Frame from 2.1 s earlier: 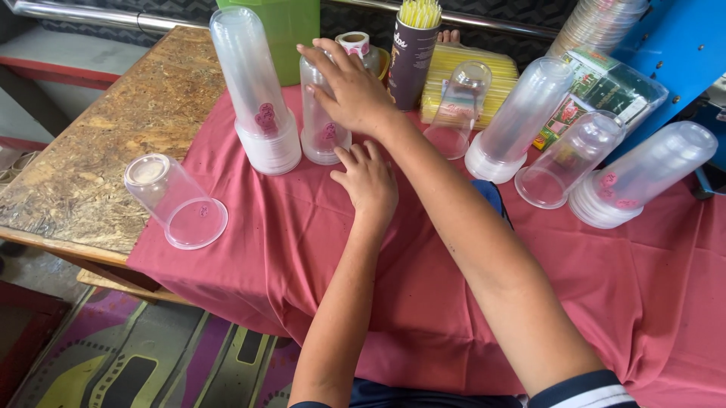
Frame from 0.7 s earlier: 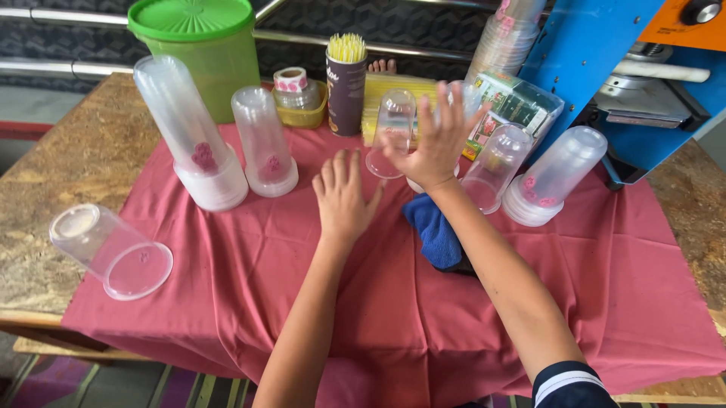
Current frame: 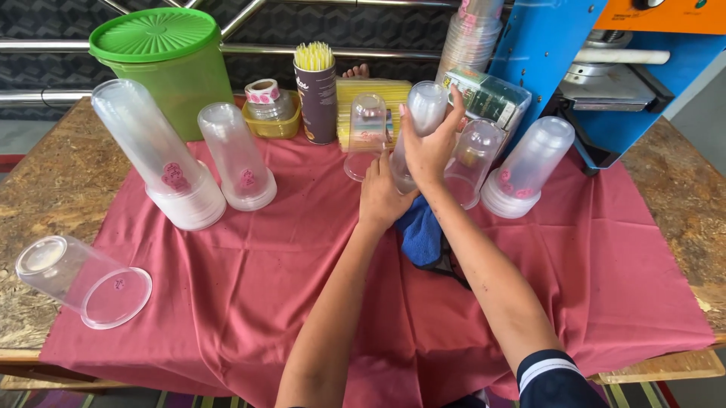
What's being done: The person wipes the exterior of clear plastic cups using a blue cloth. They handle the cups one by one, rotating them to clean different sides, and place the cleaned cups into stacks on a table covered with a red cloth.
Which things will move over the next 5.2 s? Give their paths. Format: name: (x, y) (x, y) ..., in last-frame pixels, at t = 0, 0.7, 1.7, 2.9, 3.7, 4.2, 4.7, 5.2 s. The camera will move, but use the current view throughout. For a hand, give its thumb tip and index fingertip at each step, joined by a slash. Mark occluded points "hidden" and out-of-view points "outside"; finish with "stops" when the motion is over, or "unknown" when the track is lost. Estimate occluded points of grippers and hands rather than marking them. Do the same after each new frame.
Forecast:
clear plastic cup with pink sticker: (420, 127) (421, 127) (425, 51) (351, 156) (371, 178) (374, 180) (358, 171) (376, 183)
left hand: (423, 189)/(386, 149) (432, 181)/(379, 145) (434, 185)/(387, 140) (364, 170)/(349, 148) (363, 178)/(384, 171) (365, 185)/(388, 172) (343, 175)/(375, 156) (383, 191)/(377, 171)
right hand: (403, 107)/(460, 81) (408, 105)/(440, 87) (464, 34)/(495, 6) (413, 190)/(409, 195) (412, 190)/(414, 189) (402, 188)/(420, 197) (405, 186)/(406, 204) (416, 203)/(429, 203)

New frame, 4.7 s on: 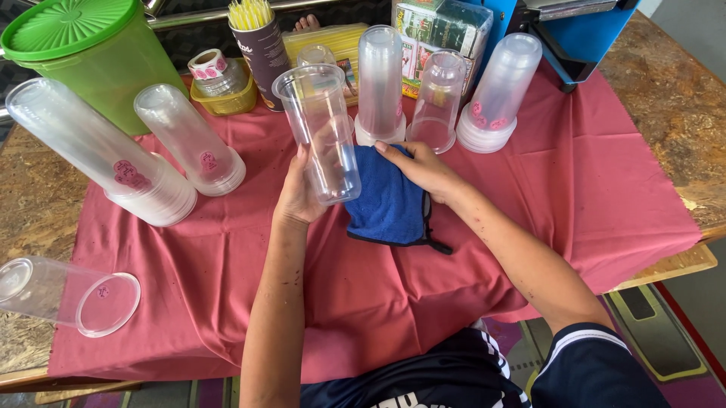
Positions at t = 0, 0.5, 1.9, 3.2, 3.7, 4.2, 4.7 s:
clear plastic cup with pink sticker: (321, 136) (345, 146) (353, 171) (342, 175) (343, 178) (321, 161) (335, 171)
blue cloth: (388, 197) (396, 203) (396, 205) (381, 202) (383, 205) (379, 202) (398, 140)
left hand: (300, 145)/(334, 117) (348, 153)/(342, 132) (354, 175)/(360, 164) (341, 175)/(355, 164) (345, 188)/(356, 161) (323, 174)/(327, 150) (325, 150)/(344, 158)
right hand: (370, 144)/(376, 162) (389, 159)/(403, 156) (404, 178)/(421, 188) (394, 208)/(384, 184) (384, 220)/(371, 186) (390, 214)/(371, 180) (401, 150)/(398, 115)

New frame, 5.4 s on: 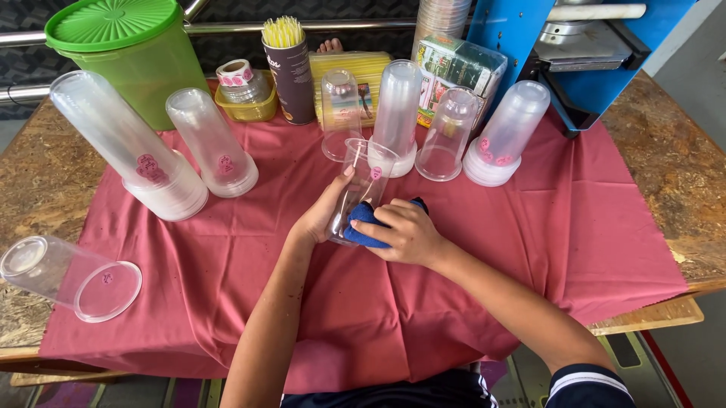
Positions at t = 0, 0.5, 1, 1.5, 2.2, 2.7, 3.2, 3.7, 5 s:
blue cloth: (369, 224) (404, 182) (408, 184) (406, 190) (368, 217) (377, 194) (374, 186) (389, 170) (371, 191)
left hand: (348, 168)/(365, 180) (368, 176)/(374, 184) (365, 175)/(374, 184) (353, 165)/(385, 194) (357, 164)/(371, 162) (353, 153)/(372, 156) (338, 154)/(369, 165) (345, 162)/(368, 170) (337, 153)/(351, 162)
right hand: (360, 234)/(354, 226) (398, 187)/(394, 175) (418, 182)/(400, 184) (415, 190)/(393, 194) (366, 228)/(350, 213) (373, 209)/(373, 183) (370, 214)/(367, 167) (390, 184)/(396, 155) (374, 205)/(372, 177)

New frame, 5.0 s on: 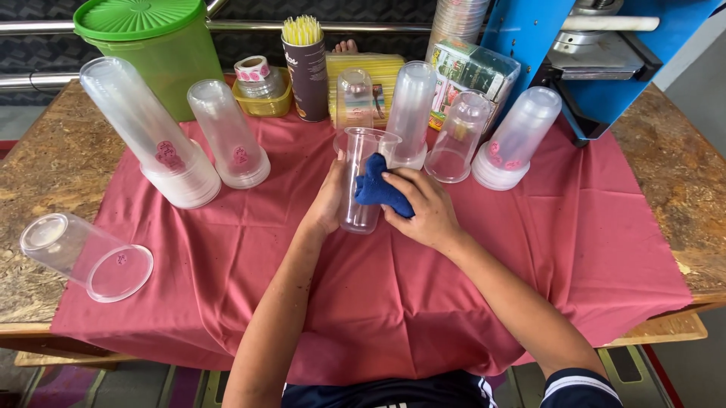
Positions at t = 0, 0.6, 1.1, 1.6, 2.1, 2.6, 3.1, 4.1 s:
clear plastic cup with pink sticker: (365, 179) (361, 175) (369, 180) (370, 186) (359, 172) (349, 164) (339, 165) (320, 153)
blue cloth: (381, 187) (369, 206) (380, 192) (394, 173) (366, 203) (359, 220) (372, 199) (371, 212)
left hand: (348, 149)/(361, 160) (339, 151)/(355, 160) (353, 156)/(359, 158) (352, 150)/(361, 151) (335, 147)/(343, 145) (320, 144)/(324, 138) (330, 144)/(332, 135) (279, 147)/(320, 138)
right hand: (383, 202)/(383, 173) (376, 218)/(365, 195) (386, 207)/(379, 181) (397, 186)/(397, 159) (374, 213)/(362, 192) (368, 231)/(353, 209) (376, 215)/(369, 185) (372, 217)/(369, 197)

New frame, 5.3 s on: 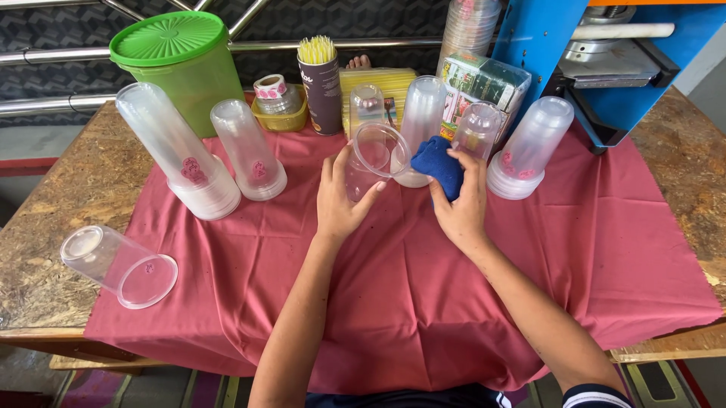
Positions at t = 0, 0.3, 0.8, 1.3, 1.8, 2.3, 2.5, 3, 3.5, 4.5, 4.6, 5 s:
clear plastic cup with pink sticker: (371, 161) (382, 173) (387, 190) (386, 189) (392, 189) (396, 188) (397, 189) (385, 180) (368, 164) (376, 162) (377, 162) (381, 178)
blue cloth: (438, 165) (445, 161) (442, 163) (437, 165) (435, 166) (437, 167) (438, 167) (418, 185) (415, 190) (431, 173) (432, 173) (445, 163)
left hand: (386, 188)/(351, 145) (399, 204)/(379, 158) (412, 215)/(410, 174) (411, 210)/(409, 172) (411, 212)/(407, 172) (413, 210)/(410, 170) (413, 211)/(408, 172) (404, 204)/(394, 164) (386, 183)/(359, 147) (389, 185)/(354, 145) (390, 185)/(354, 145) (406, 202)/(390, 160)
right hand: (432, 176)/(451, 151) (439, 173)/(458, 144) (439, 179)/(450, 147) (437, 179)/(443, 154) (435, 181)/(438, 158) (435, 182)/(437, 157) (435, 182)/(435, 160) (422, 197)/(409, 187) (424, 202)/(409, 191) (436, 187)/(426, 168) (437, 186)/(430, 167) (447, 176)/(451, 153)

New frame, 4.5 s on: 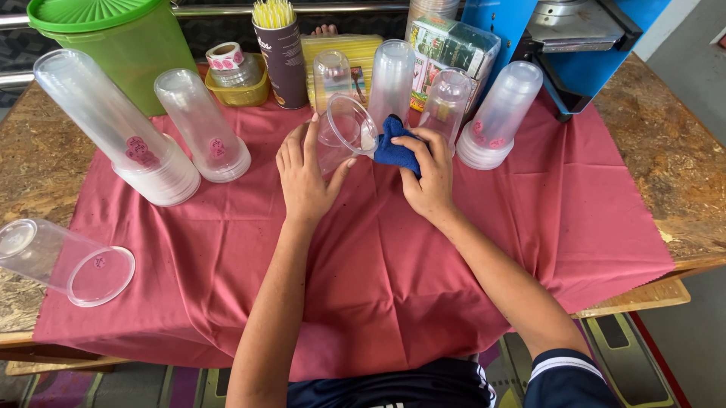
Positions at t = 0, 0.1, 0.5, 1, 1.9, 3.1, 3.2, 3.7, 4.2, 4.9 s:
clear plastic cup with pink sticker: (340, 135) (342, 135) (347, 152) (344, 151) (354, 147) (337, 139) (338, 139) (350, 150) (345, 155) (356, 154)
blue cloth: (398, 145) (399, 144) (412, 134) (405, 140) (407, 136) (393, 147) (394, 146) (406, 137) (404, 138) (411, 157)
left hand: (356, 159)/(315, 117) (356, 160)/(316, 117) (375, 177)/(356, 133) (367, 173)/(358, 134) (372, 173)/(353, 131) (359, 163)/(337, 122) (359, 162)/(337, 122) (371, 171)/(354, 130) (368, 180)/(366, 136) (379, 177)/(367, 134)
right hand: (404, 160)/(393, 140) (406, 158)/(396, 139) (415, 148)/(418, 122) (406, 152)/(406, 127) (411, 152)/(411, 122) (397, 163)/(391, 135) (399, 160)/(393, 133) (410, 151)/(407, 121) (406, 152)/(406, 120) (403, 149)/(410, 119)

